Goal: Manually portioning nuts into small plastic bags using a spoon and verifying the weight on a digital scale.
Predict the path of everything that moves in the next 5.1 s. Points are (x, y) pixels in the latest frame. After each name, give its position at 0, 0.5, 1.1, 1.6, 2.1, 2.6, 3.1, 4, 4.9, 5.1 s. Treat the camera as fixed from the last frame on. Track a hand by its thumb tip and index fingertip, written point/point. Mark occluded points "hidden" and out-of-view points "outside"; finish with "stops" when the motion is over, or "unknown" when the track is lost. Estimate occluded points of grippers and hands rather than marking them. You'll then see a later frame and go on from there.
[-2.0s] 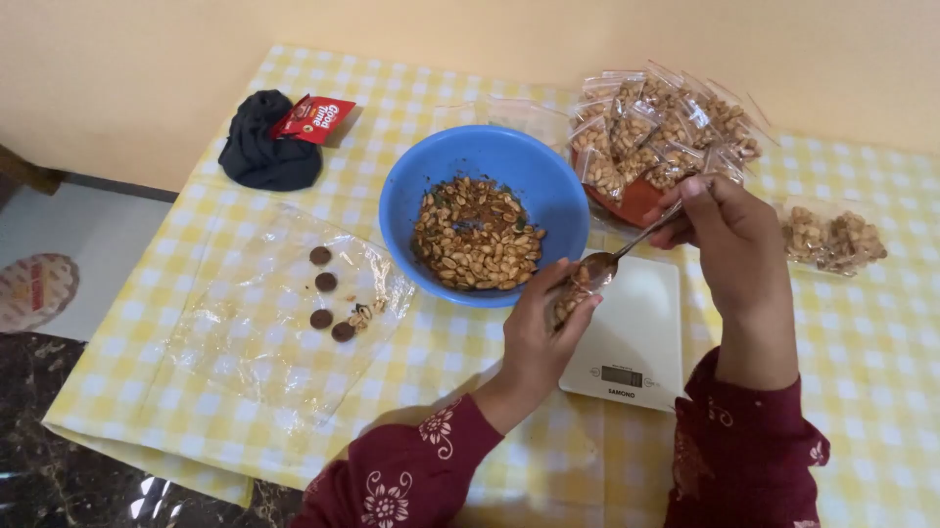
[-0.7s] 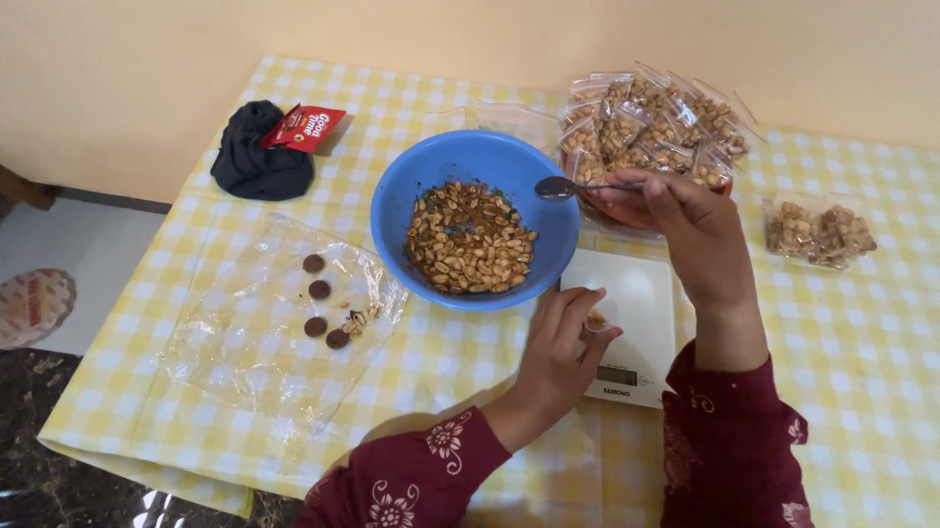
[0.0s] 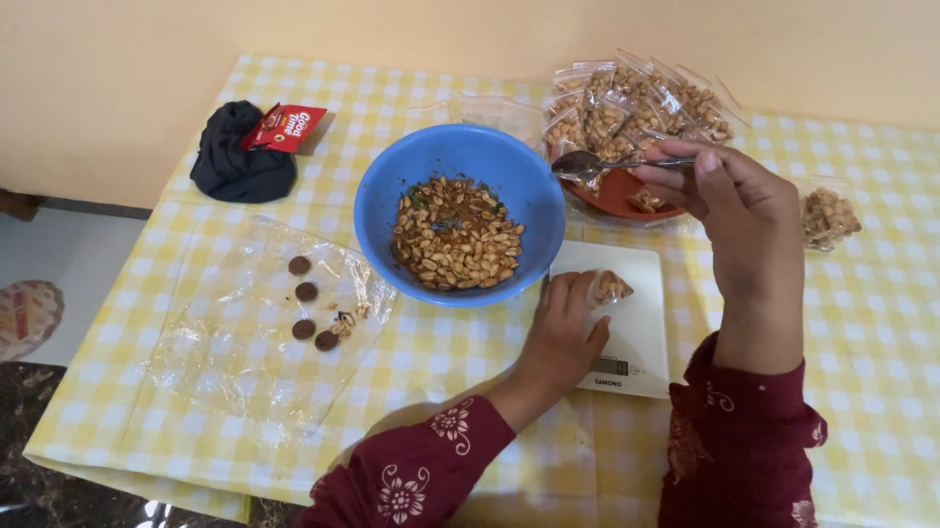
metal spoon: (620, 164) (690, 156) (700, 162) (701, 164) (704, 165) (711, 184) (653, 244) (603, 265) (595, 280) (597, 283)
small clear zip bag of nuts: (608, 289) (605, 290) (605, 290) (605, 290) (605, 290) (595, 304) (572, 326) (559, 328) (557, 331) (558, 335)
left hand: (603, 318)/(597, 274) (593, 318)/(577, 277) (593, 326)/(572, 277) (600, 331)/(576, 277) (602, 327)/(575, 274) (603, 321)/(587, 291) (567, 293)/(568, 256) (558, 288)/(570, 255) (557, 286)/(578, 267) (560, 288)/(584, 270)
right hand: (701, 151)/(663, 151) (806, 144)/(765, 136) (827, 145)/(786, 133) (834, 144)/(788, 135) (834, 144)/(789, 134) (844, 141)/(791, 140) (707, 184)/(676, 181) (631, 195)/(620, 228) (625, 215)/(605, 248) (624, 215)/(606, 249)

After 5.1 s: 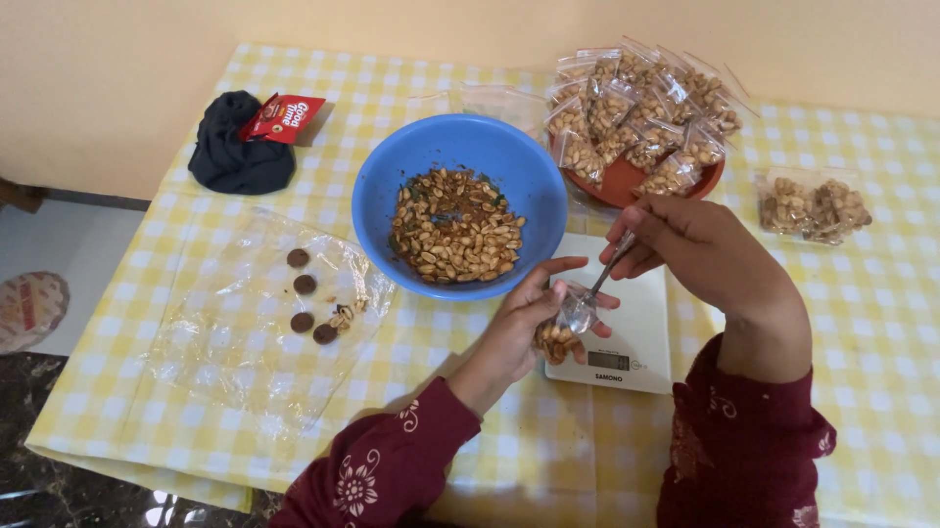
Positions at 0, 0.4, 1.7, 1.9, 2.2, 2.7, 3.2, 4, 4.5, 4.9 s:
metal spoon: (601, 279) (601, 273) (576, 186) (599, 177) (617, 172) (653, 164) (697, 156) stops
small clear zip bag of nuts: (560, 331) (559, 331) (578, 298) (595, 294) (593, 291) (608, 284) stops
left hand: (563, 283)/(588, 266) (563, 285)/(589, 268) (606, 318)/(593, 275) (625, 312)/(609, 271) (617, 300)/(597, 262) (609, 323)/(592, 269) (605, 326)/(588, 270) (604, 324)/(584, 268) (602, 322)/(580, 266) (601, 324)/(573, 266)
right hand: (628, 209)/(610, 244) (628, 204)/(609, 234) (646, 163)/(606, 165) (675, 153)/(635, 166) (705, 146)/(655, 158) (757, 144)/(707, 148) (815, 135)/(764, 141) (807, 147)/(762, 152) stops

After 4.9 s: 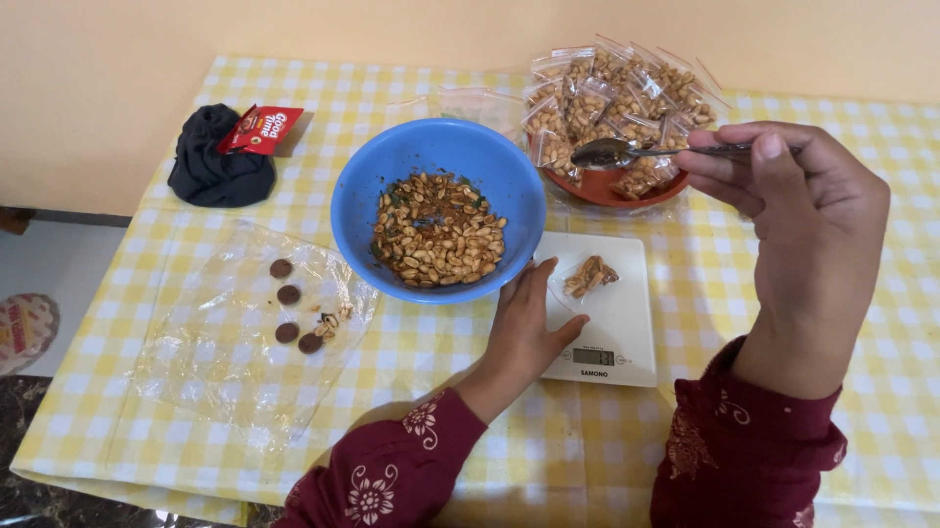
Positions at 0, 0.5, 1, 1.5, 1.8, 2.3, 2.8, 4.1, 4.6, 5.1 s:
metal spoon: (660, 151) (658, 153) (659, 153) (655, 154) (664, 173) (643, 228) (576, 260) (597, 243) (617, 232) (617, 235)
small clear zip bag of nuts: (587, 279) (587, 279) (587, 279) (587, 279) (579, 294) (558, 313) stops
left hand: (583, 319)/(553, 263) (586, 317)/(554, 262) (588, 316)/(555, 261) (584, 308)/(558, 259) (593, 309)/(557, 252) (553, 285)/(564, 259) (539, 274)/(563, 260) (542, 278)/(569, 260) (544, 280)/(569, 259) (549, 284)/(572, 270)
right hand: (760, 132)/(720, 139) (755, 137)/(719, 141) (755, 135)/(718, 140) (750, 135)/(714, 142) (744, 139)/(709, 143) (687, 174)/(662, 179) (592, 212)/(579, 239) (616, 174)/(600, 195) (648, 159)/(624, 175) (648, 159)/(623, 185)

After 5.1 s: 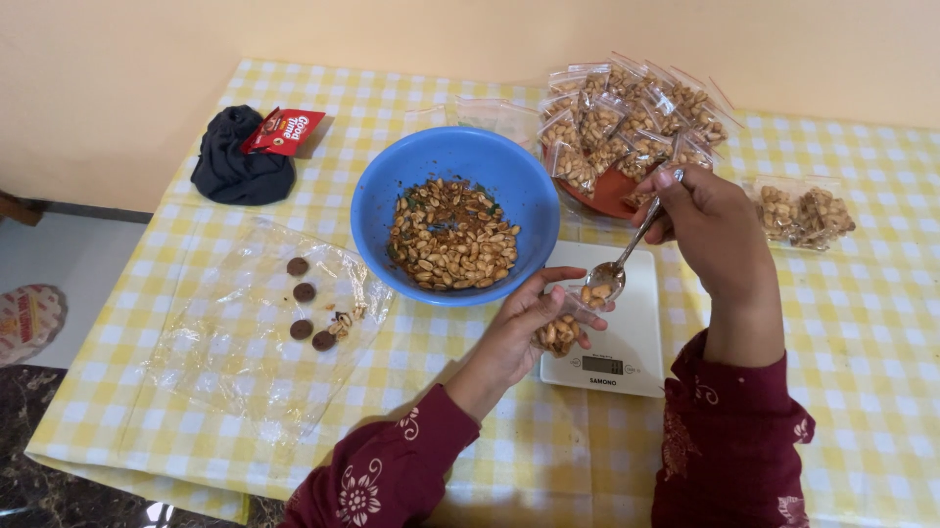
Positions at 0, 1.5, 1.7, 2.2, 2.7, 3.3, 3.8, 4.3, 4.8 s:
metal spoon: (632, 245) (637, 173) (643, 171) (652, 171) (671, 167) (667, 168) (667, 169) (669, 209) (638, 229)
small clear zip bag of nuts: (566, 323) (576, 306) (589, 303) (611, 301) (611, 301) (611, 301) (611, 301) (577, 302) (560, 323)
left hand: (563, 291)/(586, 278) (585, 314)/(570, 280) (595, 321)/(577, 287) (611, 344)/(592, 290) (606, 336)/(583, 284) (607, 343)/(581, 283) (611, 335)/(586, 279) (595, 311)/(571, 258) (557, 288)/(577, 261)
right hand: (664, 172)/(639, 196) (708, 156)/(673, 158) (715, 155)/(679, 158) (724, 153)/(689, 154) (754, 150)/(716, 153) (748, 151)/(712, 152) (744, 153)/(709, 154) (740, 156)/(706, 159) (683, 177)/(659, 178)

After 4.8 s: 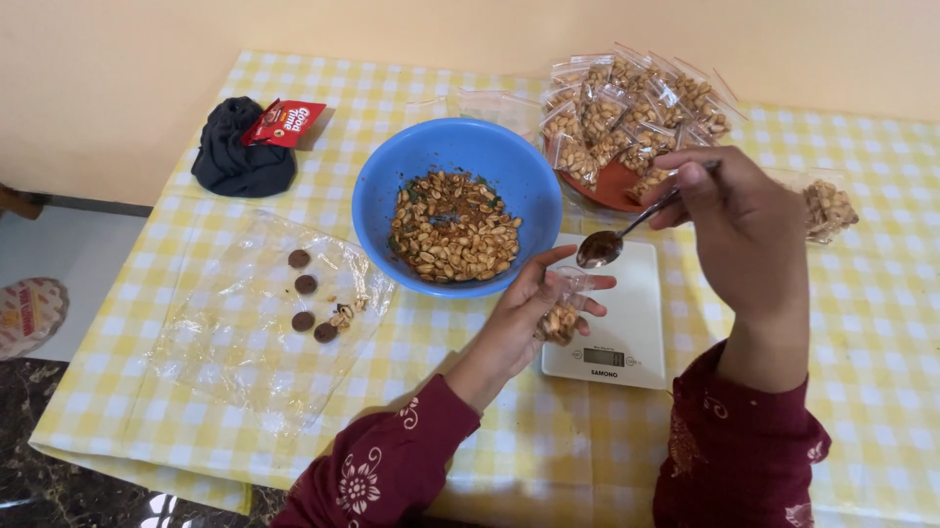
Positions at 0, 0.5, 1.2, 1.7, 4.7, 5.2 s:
metal spoon: (640, 219) (587, 261) (601, 250) (612, 242) hidden hidden
small clear zip bag of nuts: (561, 314) (558, 318) (558, 321) (559, 323) (606, 285) (606, 285)
left hand: (558, 279)/(578, 252) (547, 268)/(580, 251) (552, 275)/(588, 261) (553, 277)/(587, 262) (601, 321)/(574, 260) (594, 313)/(576, 263)
right hand: (686, 166)/(662, 167) (609, 197)/(591, 215) (623, 181)/(604, 201) (639, 174)/(618, 186) unknown

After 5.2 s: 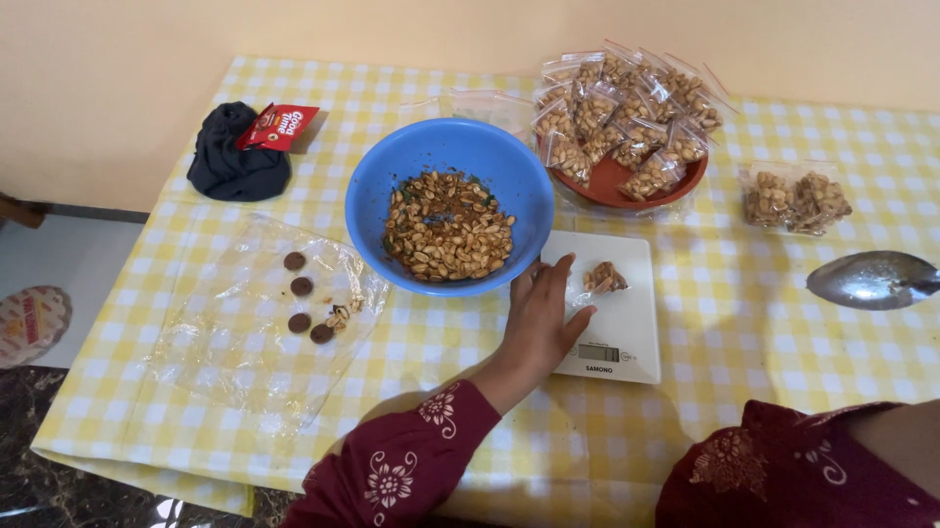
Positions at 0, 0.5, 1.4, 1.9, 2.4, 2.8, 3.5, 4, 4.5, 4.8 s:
metal spoon: hidden (828, 242) (584, 261) (594, 254) (612, 235) (616, 231) (556, 176) (670, 137) (713, 134) (760, 132)
small clear zip bag of nuts: (601, 280) (577, 311) (554, 306) (556, 315) (557, 314) (558, 314) (569, 305) (597, 289) stops
left hand: (590, 308)/(571, 259) (574, 290)/(556, 243) (545, 270)/(570, 260) (550, 274)/(580, 270) (550, 274)/(581, 271) (552, 275)/(577, 276) (571, 290)/(580, 259) (611, 304)/(599, 255) (595, 320)/(584, 265) (596, 319)/(575, 262)

